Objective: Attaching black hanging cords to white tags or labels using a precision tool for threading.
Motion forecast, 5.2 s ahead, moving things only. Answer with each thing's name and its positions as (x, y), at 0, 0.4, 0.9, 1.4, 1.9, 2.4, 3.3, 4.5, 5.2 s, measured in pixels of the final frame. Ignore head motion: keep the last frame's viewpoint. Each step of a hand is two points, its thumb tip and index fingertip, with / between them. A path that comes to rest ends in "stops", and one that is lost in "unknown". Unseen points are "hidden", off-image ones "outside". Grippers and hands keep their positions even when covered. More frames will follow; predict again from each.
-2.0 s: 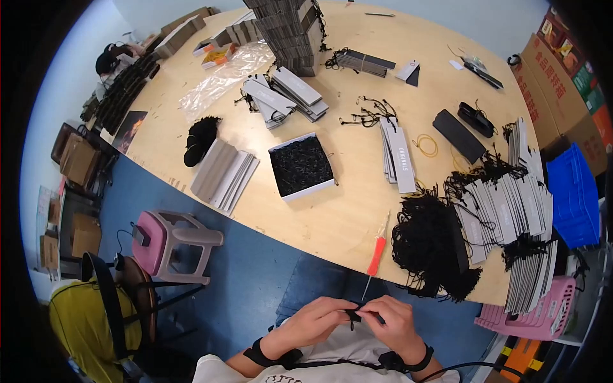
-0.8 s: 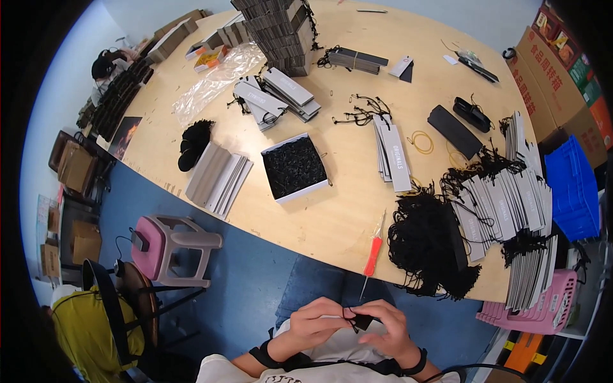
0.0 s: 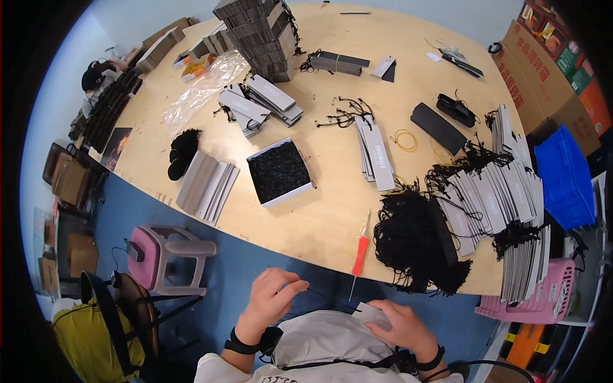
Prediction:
white tag with black backing and cord: (372, 317) (401, 305) (391, 152) (382, 158) stops
small stack of white tags: (220, 192) (220, 192) (220, 192) (220, 192) (220, 192) (218, 186) (215, 190) (225, 189) (231, 203)
small stack of black tags: (439, 128) (439, 128) (439, 128) (439, 128) (439, 128) (439, 128) (437, 118) (441, 128) (446, 217)
left hand: (290, 288)/(302, 283) (303, 269)/(310, 262) (304, 248)/(305, 240) (246, 240)/(239, 229) (226, 216)/(208, 203) (212, 214)/(207, 208) (214, 216)/(203, 205) (217, 216)/(209, 205) (224, 227)/(214, 215)
right hand: (366, 325)/(371, 303) (396, 317)/(405, 289) (379, 142)/(405, 130) (377, 158)/(404, 144) (427, 245)/(437, 230) (454, 157)/(467, 137) (446, 134)/(452, 121) (449, 149)/(454, 137) (444, 240)/(458, 225)

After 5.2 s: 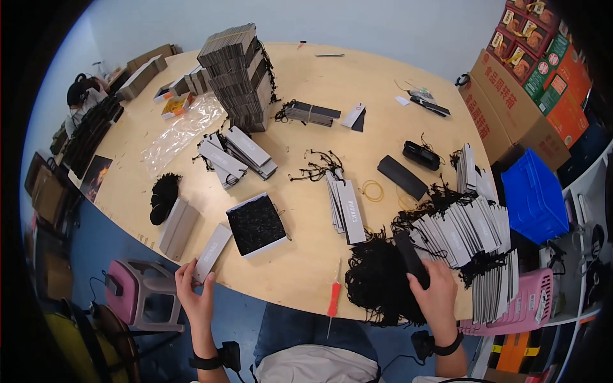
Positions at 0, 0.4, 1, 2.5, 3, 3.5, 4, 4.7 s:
white tag: hidden hidden (198, 262) (323, 343) (328, 335) (329, 322) stops
black tag: hidden hidden (408, 283) (347, 338) (338, 331) (329, 316) hidden hidden
black tag: hidden hidden hidden hidden hidden hidden (410, 260) (369, 322)
left hand: (206, 273)/(196, 261) (207, 272)/(194, 260) (190, 281)/(177, 269) (318, 339)/(321, 331) (322, 334)/(321, 327) (323, 323)/(320, 318) (269, 304)/(266, 300) (201, 273)/(188, 263)
right hand: (411, 277)/(423, 263) (408, 280)/(421, 265) (407, 296)/(419, 283) (341, 336)/(347, 333) (341, 330)/(345, 326) (369, 330)/(369, 328) (417, 277)/(428, 272) (386, 328)/(390, 321)

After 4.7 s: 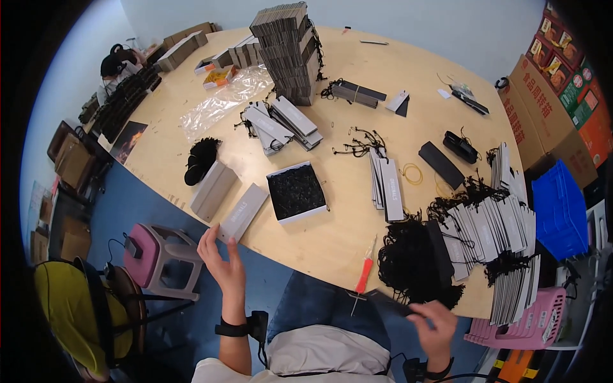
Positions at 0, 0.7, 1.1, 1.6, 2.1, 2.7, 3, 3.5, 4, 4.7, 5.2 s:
white tag: (241, 212) (306, 306) (352, 319) (353, 309) (358, 300) (358, 300) hidden hidden hidden hidden hidden
black tag: (394, 305) (356, 318) (368, 316) (355, 302) hidden hidden hidden hidden hidden hidden hidden
white tag: hidden hidden hidden hidden (247, 215) (245, 214) (242, 232) (317, 313) (350, 323) (357, 301) (357, 301)
black tag: hidden hidden hidden hidden (442, 249) (394, 295) (372, 314) (367, 308) (365, 327) hidden hidden
black tag: hidden hidden hidden hidden hidden hidden hidden hidden hidden (440, 251) (385, 312)
left hand: (231, 237)/(218, 226) (277, 294)/(274, 288) (341, 320)/(351, 310) (346, 311)/(347, 303) (269, 262)/(262, 251) (234, 241)/(222, 232) (222, 253)/(212, 244) (299, 303)/(299, 296) (345, 319)/(352, 313) (253, 255)/(245, 243) (229, 239)/(218, 227)
right hand: (409, 314)/(415, 306) (373, 324)/(377, 323) (369, 315)/(374, 314) (400, 308)/(403, 307) (444, 266)/(456, 263) (405, 310)/(416, 299) (381, 329)/(387, 327) (372, 317)/(378, 316) (372, 321)/(375, 319) (443, 266)/(454, 263) (395, 320)/(401, 314)

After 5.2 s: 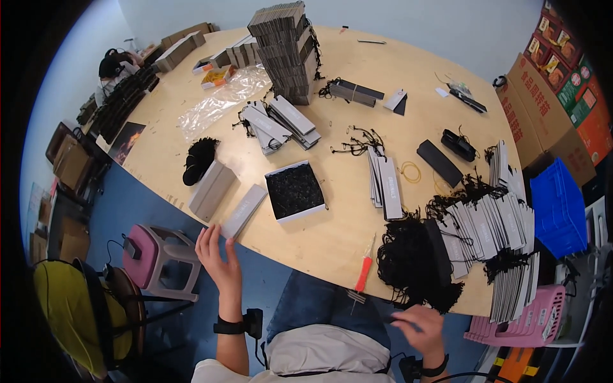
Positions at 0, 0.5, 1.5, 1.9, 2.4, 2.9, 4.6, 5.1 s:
white tag: (243, 212) (299, 293) (356, 299) (357, 301) (357, 301) hidden hidden hidden
black tag: (385, 310) (370, 311) (358, 295) hidden hidden hidden hidden hidden
white tag: hidden (245, 212) (245, 212) (245, 212) (247, 212) (301, 299) (354, 302) (354, 302)
black tag: hidden hidden (439, 250) (443, 249) (379, 312) (371, 310) hidden hidden
white tag: hidden hidden hidden hidden hidden (246, 213) (248, 212) (243, 235)
left hand: (228, 239)/(217, 226) (261, 282)/(258, 278) (343, 304)/(347, 300) (267, 264)/(263, 254) (236, 239)/(225, 227) (269, 286)/(270, 285) (239, 239)/(225, 227) (218, 261)/(202, 251)
right hand: (395, 319)/(401, 312) (376, 319)/(382, 318) (440, 266)/(454, 259) (445, 270)/(458, 264) (388, 323)/(391, 320) (378, 312)/(383, 312) (380, 328)/(389, 319) (373, 325)/(377, 317)

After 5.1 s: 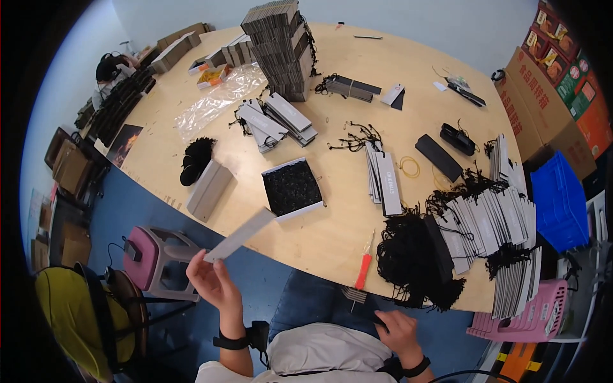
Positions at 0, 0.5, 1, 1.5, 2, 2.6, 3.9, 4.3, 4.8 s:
white tag: (240, 235) (333, 323) (354, 318) (352, 299) (355, 301) (355, 301) hidden hidden hidden
black tag: (372, 314) (369, 320) (364, 312) (354, 295) hidden hidden hidden hidden hidden
white tag: hidden hidden hidden hidden hidden (212, 193) (214, 197) (217, 207) (311, 313)
black tag: hidden hidden hidden (437, 247) (444, 244) (428, 259) (391, 291) (373, 317) (372, 311)
left hand: (216, 261)/(200, 251) (309, 310)/(313, 304) (342, 315)/(347, 307) (339, 300)/(338, 295) (217, 239)/(203, 223) (209, 226)/(204, 218) (204, 226)/(201, 224) (202, 235)/(200, 233) (293, 297)/(293, 292)
right hand: (375, 323)/(378, 314) (362, 322)/(368, 319) (366, 314)/(370, 310) (440, 268)/(448, 263) (445, 263)/(458, 259) (431, 280)/(444, 269) (410, 306)/(415, 293) (387, 322)/(390, 321) (376, 312)/(382, 313)

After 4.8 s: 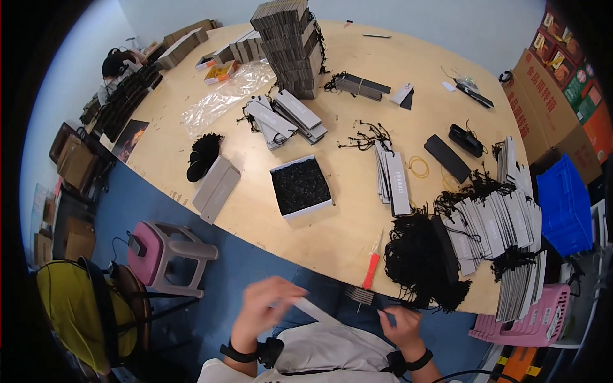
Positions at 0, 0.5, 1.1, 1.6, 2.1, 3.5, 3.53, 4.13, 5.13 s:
white tag: (316, 312) (357, 315) (349, 319) (345, 319) (346, 316) (357, 312) (356, 310) (359, 302) (359, 302)
black tag: (376, 311) (372, 316) (333, 316) (368, 309) (362, 301) (359, 305) (359, 303) hidden hidden
black tag: hidden hidden hidden hidden hidden hidden hidden (447, 247) (367, 326)
left hand: (298, 296)/(299, 291) (350, 316)/(359, 310) (343, 319)/(347, 315) (340, 319)/(344, 315) (340, 315)/(343, 312) (350, 311)/(354, 307) (350, 310)/(354, 306) (244, 247)/(238, 237) (212, 220)/(204, 221)
right hand: (381, 312)/(387, 313) (367, 316)/(373, 314) (395, 308)/(397, 306) (367, 311)/(376, 307) (359, 299)/(371, 298) (444, 283)/(447, 280) (446, 279)/(451, 275) (450, 267)/(461, 264) (387, 326)/(388, 323)

